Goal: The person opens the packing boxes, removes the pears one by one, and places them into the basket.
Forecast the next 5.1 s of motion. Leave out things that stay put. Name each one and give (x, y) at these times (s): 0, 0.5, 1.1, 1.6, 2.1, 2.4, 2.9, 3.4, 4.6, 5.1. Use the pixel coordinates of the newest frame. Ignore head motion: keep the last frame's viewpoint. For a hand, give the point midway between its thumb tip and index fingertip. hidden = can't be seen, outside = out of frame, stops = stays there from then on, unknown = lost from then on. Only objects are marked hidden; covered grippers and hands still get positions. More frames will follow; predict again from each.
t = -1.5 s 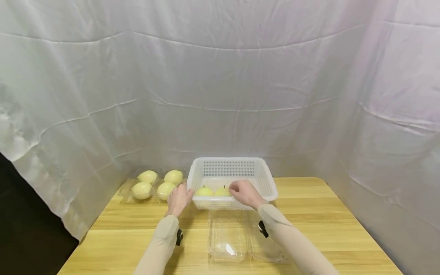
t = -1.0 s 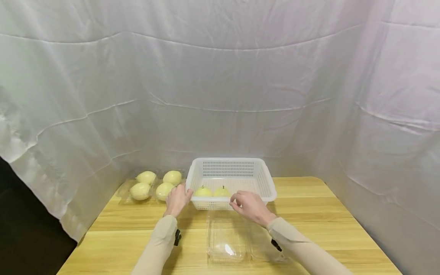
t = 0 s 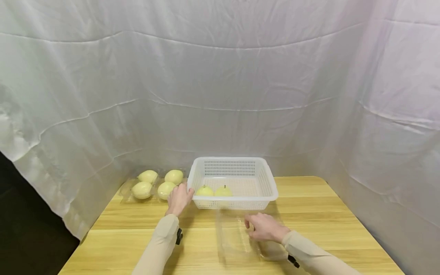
clear plastic clamshell box: (254, 238) (258, 237) (265, 239) (287, 236) (308, 227) (309, 216) (307, 208) (307, 206) (302, 190) (302, 190)
right hand: (248, 231) (250, 233) (263, 234) (285, 230) (312, 221) (310, 212) (310, 200) (312, 216) (305, 200) (302, 196)

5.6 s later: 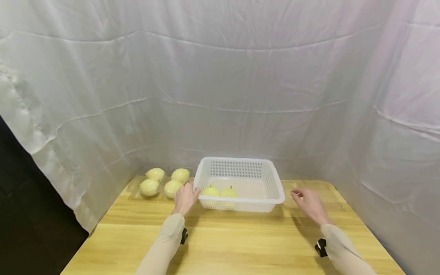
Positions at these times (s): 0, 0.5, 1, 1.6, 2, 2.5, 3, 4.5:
clear plastic clamshell box: (177, 184) (177, 184) (177, 184) (178, 184) (177, 185) (177, 188) (178, 190) (177, 206)
yellow pear: (173, 189) (173, 189) (173, 189) (172, 188) (173, 190) (174, 192) (176, 195) (174, 214)
yellow pear: (181, 176) (181, 176) (181, 176) (181, 176) (181, 177) (181, 181) (180, 182) (178, 196)
left hand: (198, 189) (189, 183) (185, 189) (186, 190) (187, 192) (184, 187) (178, 185) (170, 192)
right hand: (292, 192) (276, 201) stops

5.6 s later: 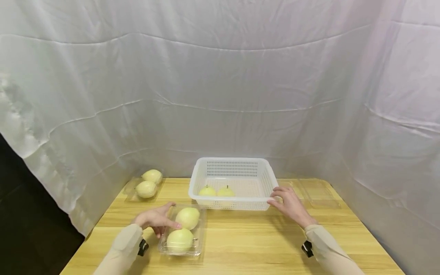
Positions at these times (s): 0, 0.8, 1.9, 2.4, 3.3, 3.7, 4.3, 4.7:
clear plastic clamshell box: (184, 231) (202, 232) (227, 232) stops
yellow pear: (180, 241) (199, 242) (225, 241) stops
yellow pear: (187, 218) (204, 220) (229, 218) stops
left hand: (180, 214) (194, 215) (217, 214) (213, 225) (212, 239) (212, 244) stops
right hand: (271, 200) (264, 201) (226, 238) (217, 242) stops

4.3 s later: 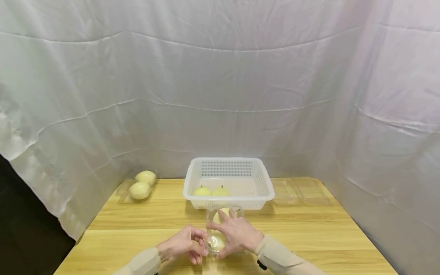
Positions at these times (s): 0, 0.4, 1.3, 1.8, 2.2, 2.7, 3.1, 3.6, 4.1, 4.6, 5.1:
clear plastic clamshell box: (225, 231) (224, 231) (224, 230) (224, 231) (224, 231) (223, 231) (223, 234) (223, 233) (225, 232) (233, 234) (243, 235)
left hand: (210, 248) (210, 246) (209, 214) (212, 211) (212, 210) (213, 210) (211, 212) (209, 217) stops
right hand: (212, 242) (211, 241) (211, 239) (212, 239) (212, 238) (212, 239) (212, 243) (218, 238) (236, 221) (248, 219) (280, 236)

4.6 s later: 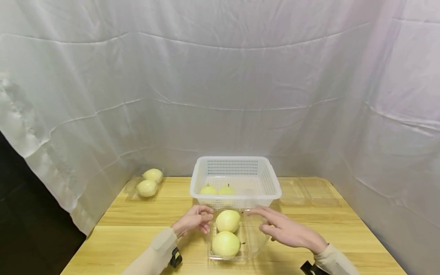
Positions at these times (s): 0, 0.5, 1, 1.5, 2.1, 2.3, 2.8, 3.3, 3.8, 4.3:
clear plastic clamshell box: (238, 233) (249, 234) stops
left hand: (215, 215) (216, 214) (217, 213) (216, 214) (224, 217) (231, 225) (235, 233) (236, 234) (240, 236) (242, 236)
right hand: (253, 218) (286, 237) (289, 240) (285, 219) (266, 197) stops

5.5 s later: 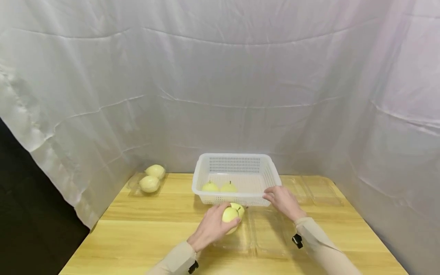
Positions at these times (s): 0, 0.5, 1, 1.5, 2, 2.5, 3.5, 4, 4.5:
yellow pear: (230, 220) (220, 208) (216, 202) (211, 193) (203, 178) (203, 173) (210, 170) (212, 172) (213, 173)
left hand: (238, 214) (224, 194) (221, 194) (214, 181) (206, 168) (206, 166) (219, 169) (220, 171) (222, 173)

